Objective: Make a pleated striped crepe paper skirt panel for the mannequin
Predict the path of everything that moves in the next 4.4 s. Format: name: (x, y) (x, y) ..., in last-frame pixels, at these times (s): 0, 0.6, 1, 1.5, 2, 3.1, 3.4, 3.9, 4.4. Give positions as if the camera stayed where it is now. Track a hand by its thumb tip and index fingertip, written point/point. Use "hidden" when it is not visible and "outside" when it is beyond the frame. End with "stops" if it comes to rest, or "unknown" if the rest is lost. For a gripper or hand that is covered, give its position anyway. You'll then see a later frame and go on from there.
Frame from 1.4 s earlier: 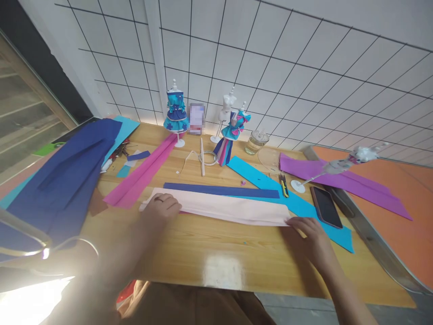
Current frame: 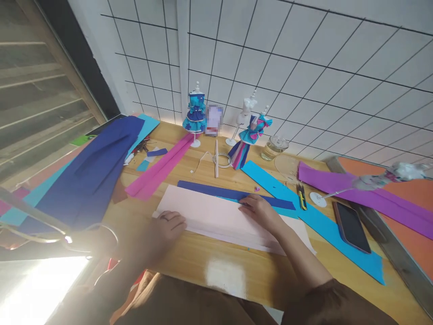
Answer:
pale pink crepe paper sheet: (227, 221) (218, 202) (236, 199) (236, 199) (232, 202) (231, 203) (231, 203) (234, 203) (231, 211)
yellow and black thread snips: (302, 197) (302, 197) (302, 197) (302, 197) (302, 197) (306, 192) (320, 222) (269, 317) (258, 323)
left hand: (179, 228)/(188, 227) (179, 209)/(187, 208) (197, 171)/(199, 161) (213, 185)/(210, 184) (219, 186)/(219, 193) (228, 215)/(226, 221) (228, 219)/(227, 224) (238, 251)/(231, 256) (237, 269)/(227, 277)
right hand: (242, 207)/(239, 204) (251, 202)/(251, 204) (249, 190)/(251, 193) (243, 189)/(243, 192) unknown

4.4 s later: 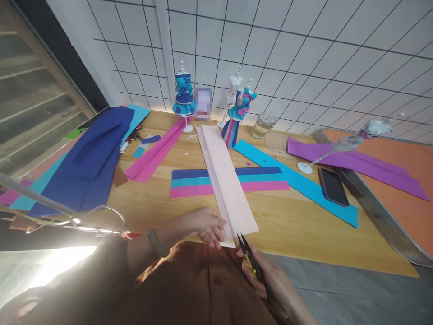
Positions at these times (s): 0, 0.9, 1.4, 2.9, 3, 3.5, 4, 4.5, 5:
pale pink crepe paper sheet: (224, 179) (224, 180) (221, 173) (221, 167) stops
yellow and black thread snips: (250, 259) (254, 226) (249, 202) (233, 216) (241, 214) (239, 239) (235, 226) (233, 223) (229, 222)
left hand: (231, 223)/(223, 232) (225, 229)/(224, 233) (222, 217)/(221, 222) (228, 207)/(223, 216) (226, 208)/(222, 215) stops
right hand: (251, 245)/(239, 255) (244, 223)/(245, 232) (246, 206)/(244, 206) (231, 221)/(227, 218) (234, 220)/(232, 223) (239, 227)/(228, 240) (237, 216)/(224, 228) stops

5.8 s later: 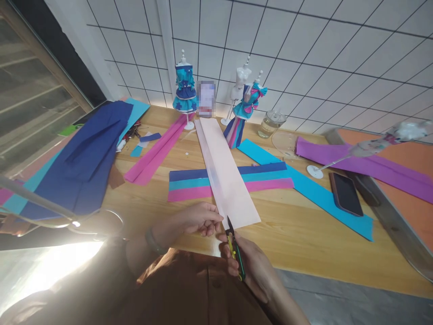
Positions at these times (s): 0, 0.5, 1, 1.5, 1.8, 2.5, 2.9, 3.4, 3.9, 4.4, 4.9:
yellow and black thread snips: (234, 245) (233, 245) (232, 238) (231, 237) (231, 237) (232, 241) (250, 244) (239, 235) (230, 229) stops
left hand: (225, 221)/(222, 226) (225, 221)/(223, 226) (224, 221)/(221, 227) (224, 220)/(222, 226) (224, 221)/(223, 226) (222, 209)/(220, 213) stops
right hand: (235, 232)/(223, 239) (234, 227)/(221, 242) (235, 223)/(221, 238) (233, 223)/(221, 236) (231, 223)/(221, 237) (234, 227)/(223, 243) (249, 226)/(238, 247) (235, 217)/(229, 240) (229, 214)/(222, 231) stops

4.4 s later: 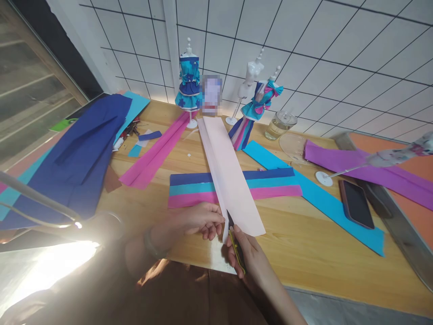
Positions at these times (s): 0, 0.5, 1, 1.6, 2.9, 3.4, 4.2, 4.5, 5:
yellow and black thread snips: (235, 242) (234, 242) (234, 242) (233, 235) (231, 229) (230, 221) stops
left hand: (228, 221)/(224, 224) (227, 221)/(224, 225) (228, 221)/(224, 224) (227, 222)/(223, 225) (225, 203)/(222, 210) (225, 206)/(223, 211) (225, 205)/(223, 211) (221, 195)/(219, 205) (223, 194)/(219, 198)
right hand: (235, 227)/(226, 244) (235, 227)/(227, 245) (235, 228)/(227, 246) (234, 219)/(225, 237) (232, 217)/(224, 234) (229, 210)/(223, 230) stops

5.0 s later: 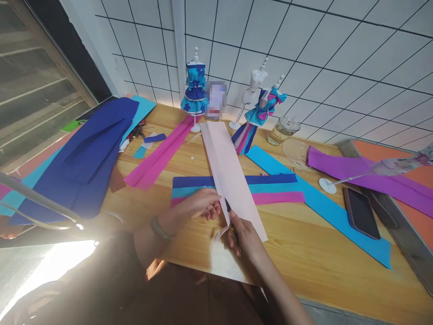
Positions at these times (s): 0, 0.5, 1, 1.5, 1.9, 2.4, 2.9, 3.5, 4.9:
yellow and black thread snips: (232, 224) (229, 212) (229, 212) (229, 214) (228, 211) (228, 209) (227, 207) (225, 198) (224, 196)
left hand: (225, 198)/(221, 202) (224, 199)/(221, 202) (224, 198)/(220, 202) (225, 198)/(220, 202) (224, 198)/(220, 202) (224, 198)/(220, 202) (224, 198)/(220, 202) (223, 199)/(221, 203) (219, 185)/(216, 189)
right hand: (230, 211)/(227, 233) (227, 204)/(223, 220) (227, 204)/(223, 222) (227, 205)/(222, 221) (227, 205)/(223, 222) (227, 205)/(223, 222) (227, 205)/(224, 221) (226, 197)/(221, 216) (224, 196)/(222, 215)

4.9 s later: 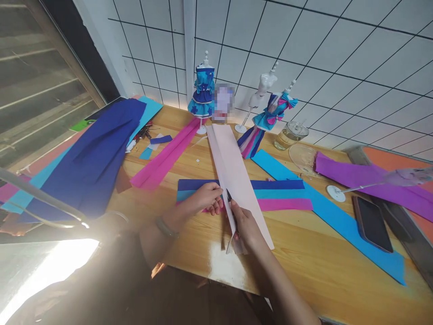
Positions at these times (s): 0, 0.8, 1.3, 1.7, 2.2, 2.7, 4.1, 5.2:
yellow and black thread snips: (231, 200) (228, 194) (228, 194) (228, 194) (228, 193) (226, 187) (226, 188) (223, 180)
left hand: (225, 190)/(223, 194) (226, 191)/(222, 195) (225, 193)/(223, 196) (224, 193)/(223, 196) (226, 193)/(223, 196) (225, 192)/(222, 197) (222, 178)/(221, 184) (220, 181)/(219, 183)
right hand: (231, 201)/(229, 220) (230, 195)/(225, 214) (230, 195)/(225, 213) (230, 195)/(226, 213) (230, 194)/(226, 215) (229, 188)/(225, 212) (227, 189)/(224, 208) (225, 181)/(219, 199)

